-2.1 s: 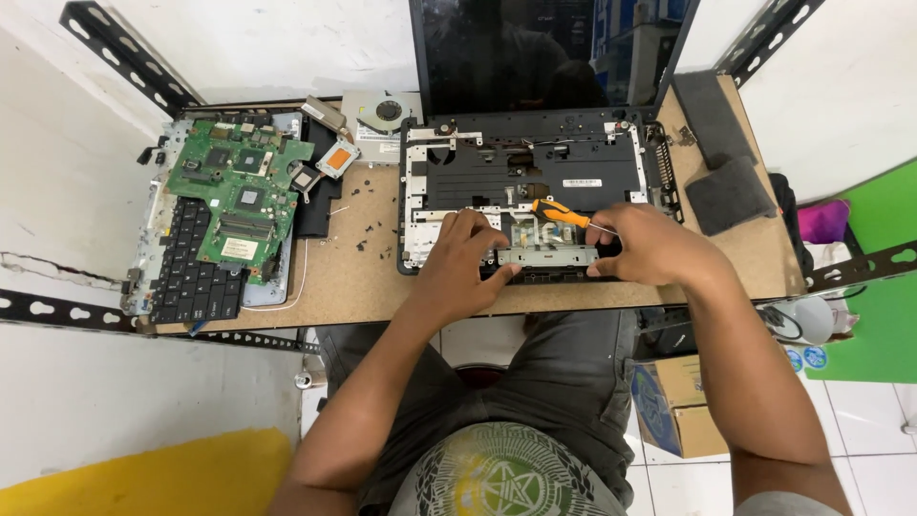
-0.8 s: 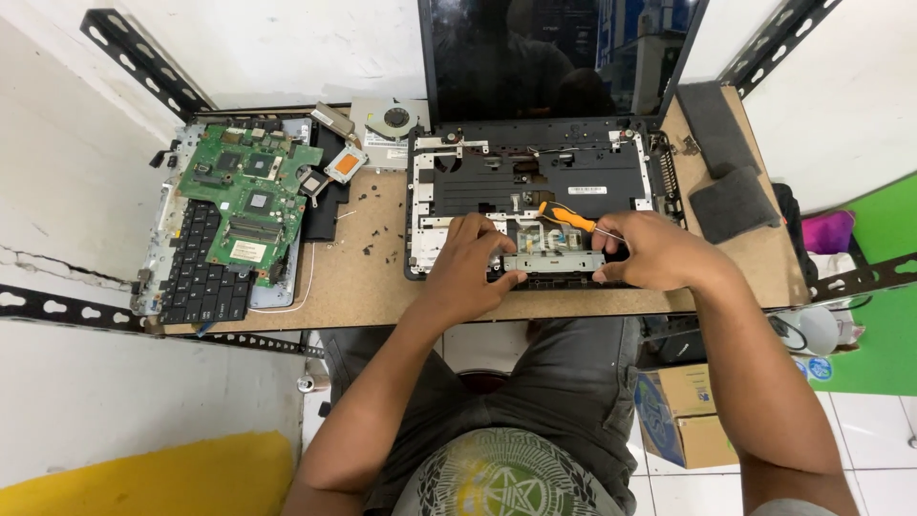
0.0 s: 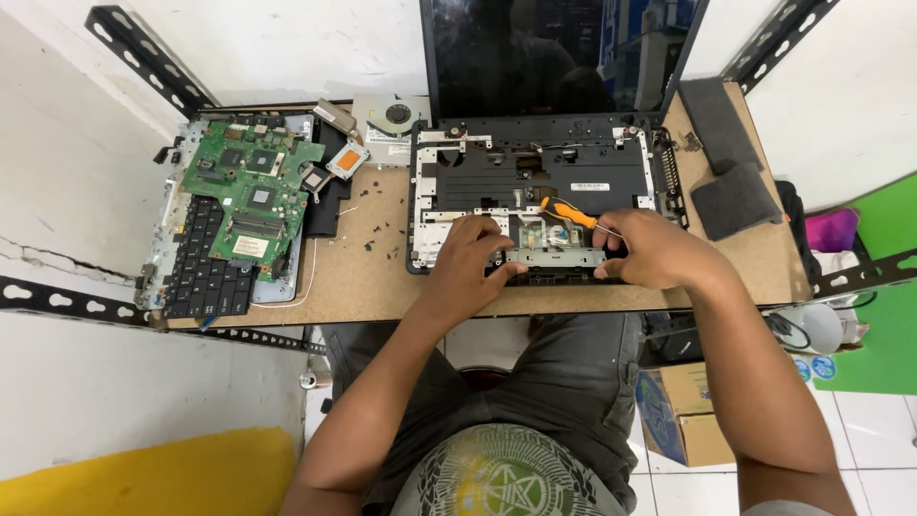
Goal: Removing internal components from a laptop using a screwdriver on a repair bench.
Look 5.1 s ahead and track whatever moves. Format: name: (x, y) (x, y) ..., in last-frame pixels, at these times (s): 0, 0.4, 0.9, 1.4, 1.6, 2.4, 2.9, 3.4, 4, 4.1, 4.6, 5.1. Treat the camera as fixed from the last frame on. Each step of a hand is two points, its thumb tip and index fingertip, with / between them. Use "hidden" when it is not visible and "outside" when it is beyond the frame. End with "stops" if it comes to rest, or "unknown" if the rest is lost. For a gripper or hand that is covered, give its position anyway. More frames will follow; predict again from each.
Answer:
orange-handled screwdriver: (583, 218) (584, 218) (587, 218) (592, 228) (593, 233) (562, 208) (574, 201) (576, 207) (594, 195) (597, 193) (624, 180) (640, 170)
left hand: (521, 267)/(508, 251) (523, 261)/(509, 240) (522, 264)/(509, 250) (526, 266)/(516, 252) (527, 269)/(521, 255) (524, 270)/(517, 262) (528, 268)/(520, 260) (530, 259)/(535, 245) (529, 253)/(537, 245) (530, 248)/(537, 241) (531, 244)/(538, 239) (530, 240)/(537, 239)
right hand: (604, 275)/(606, 254) (604, 274)/(606, 256) (606, 272)/(608, 255) (604, 272)/(606, 257) (604, 275)/(604, 262) (562, 243)/(584, 244) (568, 242)/(589, 243) (569, 246)/(586, 245) (583, 233)/(609, 239) (585, 232)/(611, 237) (598, 227)/(636, 229) (610, 217)/(620, 209)

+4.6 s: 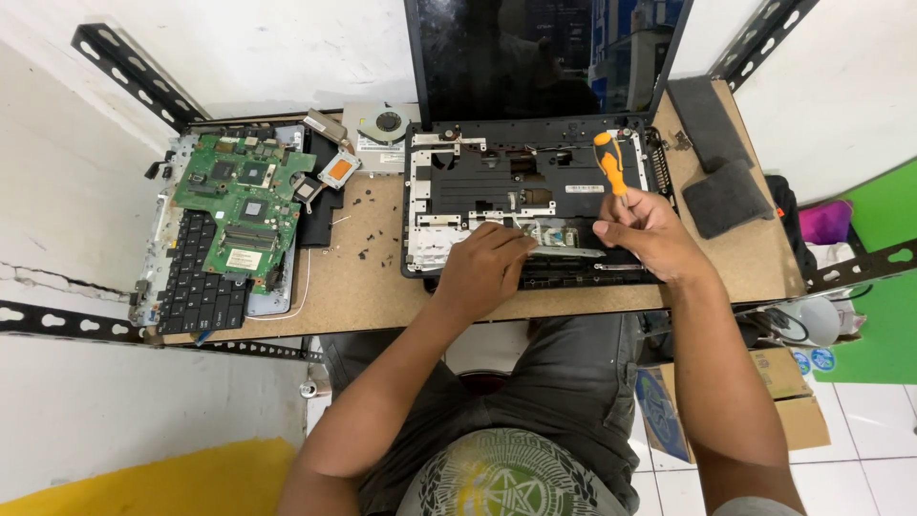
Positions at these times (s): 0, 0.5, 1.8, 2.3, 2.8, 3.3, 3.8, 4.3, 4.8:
orange-handled screwdriver: (616, 182) (632, 171) (583, 210) (595, 210) (594, 207) (601, 203) (599, 213) (591, 208) (556, 224)
left hand: (525, 248)/(533, 243) (524, 244)/(531, 242) (522, 240)/(531, 230) (523, 241)/(534, 233) (525, 243)/(534, 237) (525, 239)/(530, 232) (528, 253)/(534, 249) (531, 264)/(533, 261) (531, 268)/(529, 260)
right hand: (592, 229)/(629, 230) (603, 218)/(614, 210) (602, 253)/(588, 237) (600, 255)/(597, 242) (602, 255)/(593, 238) (598, 252)/(595, 240) (591, 263)/(595, 251) (585, 255)/(591, 251) (561, 276)/(565, 249)

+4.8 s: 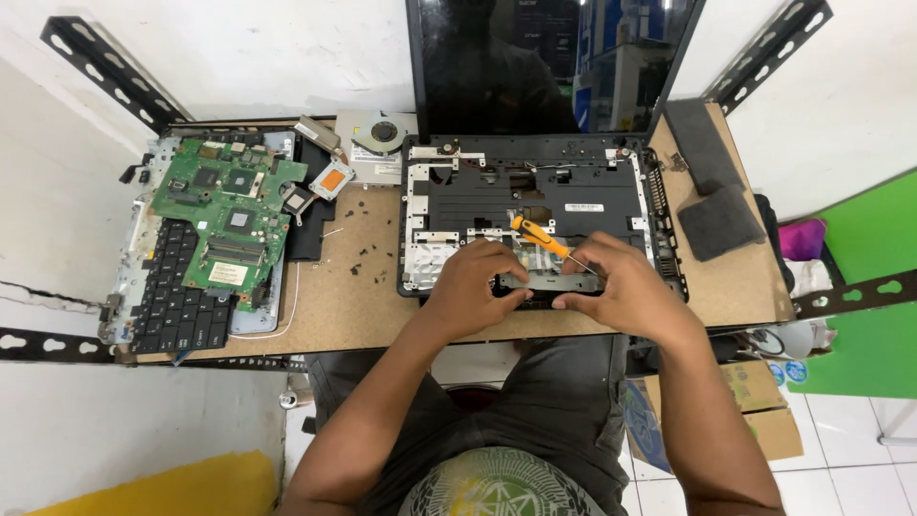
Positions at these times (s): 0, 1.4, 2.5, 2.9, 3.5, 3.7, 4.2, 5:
orange-handled screwdriver: (555, 247) (571, 240) stops
left hand: (528, 291)/(527, 282) (519, 229)/(503, 245) (515, 234)/(512, 245) (505, 219)/(514, 220) (516, 211)/(510, 221) (515, 210)/(505, 223) (512, 211)/(507, 216) (510, 234)/(515, 242)
right hand: (559, 300)/(563, 272) (567, 293)/(576, 274) stops

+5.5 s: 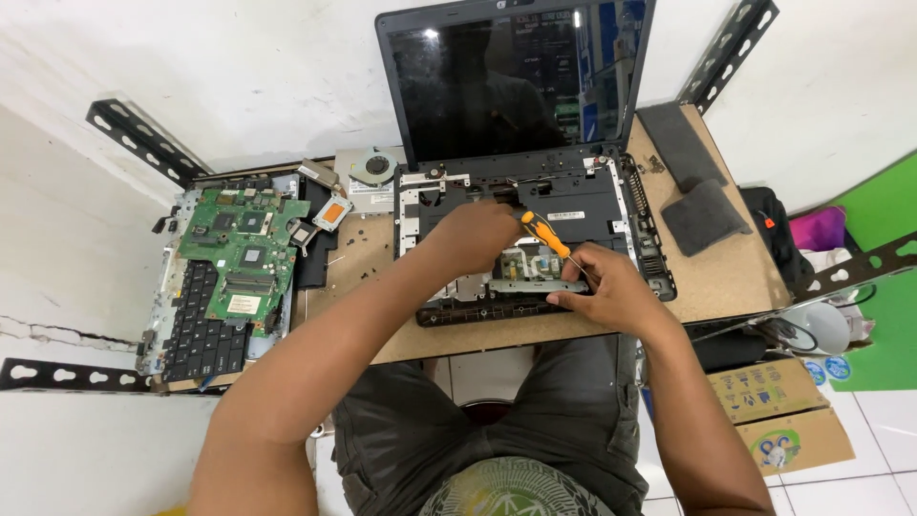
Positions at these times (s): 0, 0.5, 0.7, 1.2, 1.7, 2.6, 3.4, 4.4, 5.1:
left hand: (492, 249)/(498, 249) (492, 253)/(505, 241) (487, 251)/(498, 244) (493, 250)/(504, 247) (490, 256)/(503, 239) (499, 269)/(503, 263) (501, 248)/(519, 244) (523, 305)/(508, 253) (513, 272)/(516, 267)
right hand: (557, 299)/(566, 282) (557, 300)/(566, 283) (557, 299)/(566, 282) (558, 299)/(567, 282) (555, 300)/(566, 282) (558, 300)/(567, 282) (556, 303)/(564, 281) (559, 288)/(559, 282) (562, 279)/(561, 273)

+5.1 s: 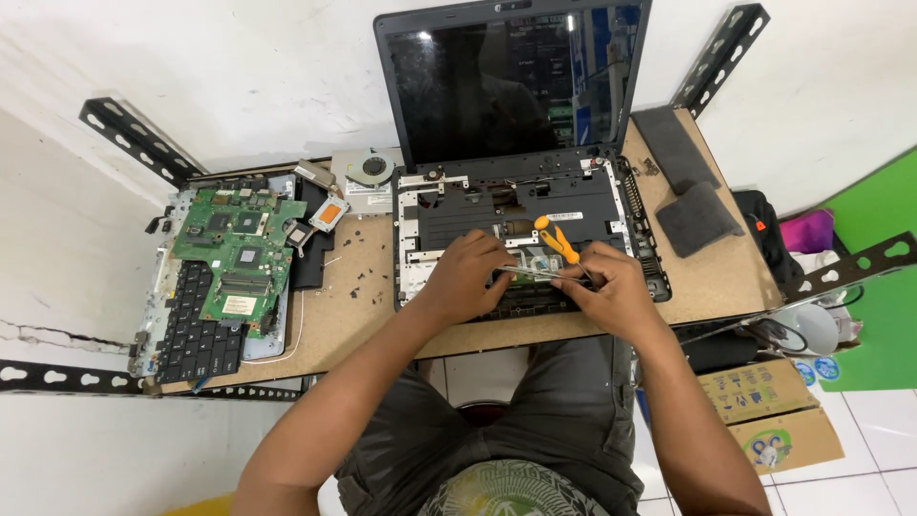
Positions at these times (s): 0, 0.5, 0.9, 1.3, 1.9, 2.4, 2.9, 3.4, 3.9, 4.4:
silver metal touchpad button bracket: (539, 272) (542, 276) (542, 275) (542, 275) (537, 277) (533, 272) (525, 270) (536, 291) (529, 290) (528, 292)
right hand: (559, 280)/(559, 274) (557, 285)/(561, 275) (558, 287)/(560, 277) (558, 286)/(560, 276) (562, 286)/(557, 279) (564, 281)/(559, 277) (563, 284)/(556, 275) (559, 301)/(556, 285) (553, 298)/(548, 288) (553, 299)/(547, 289)

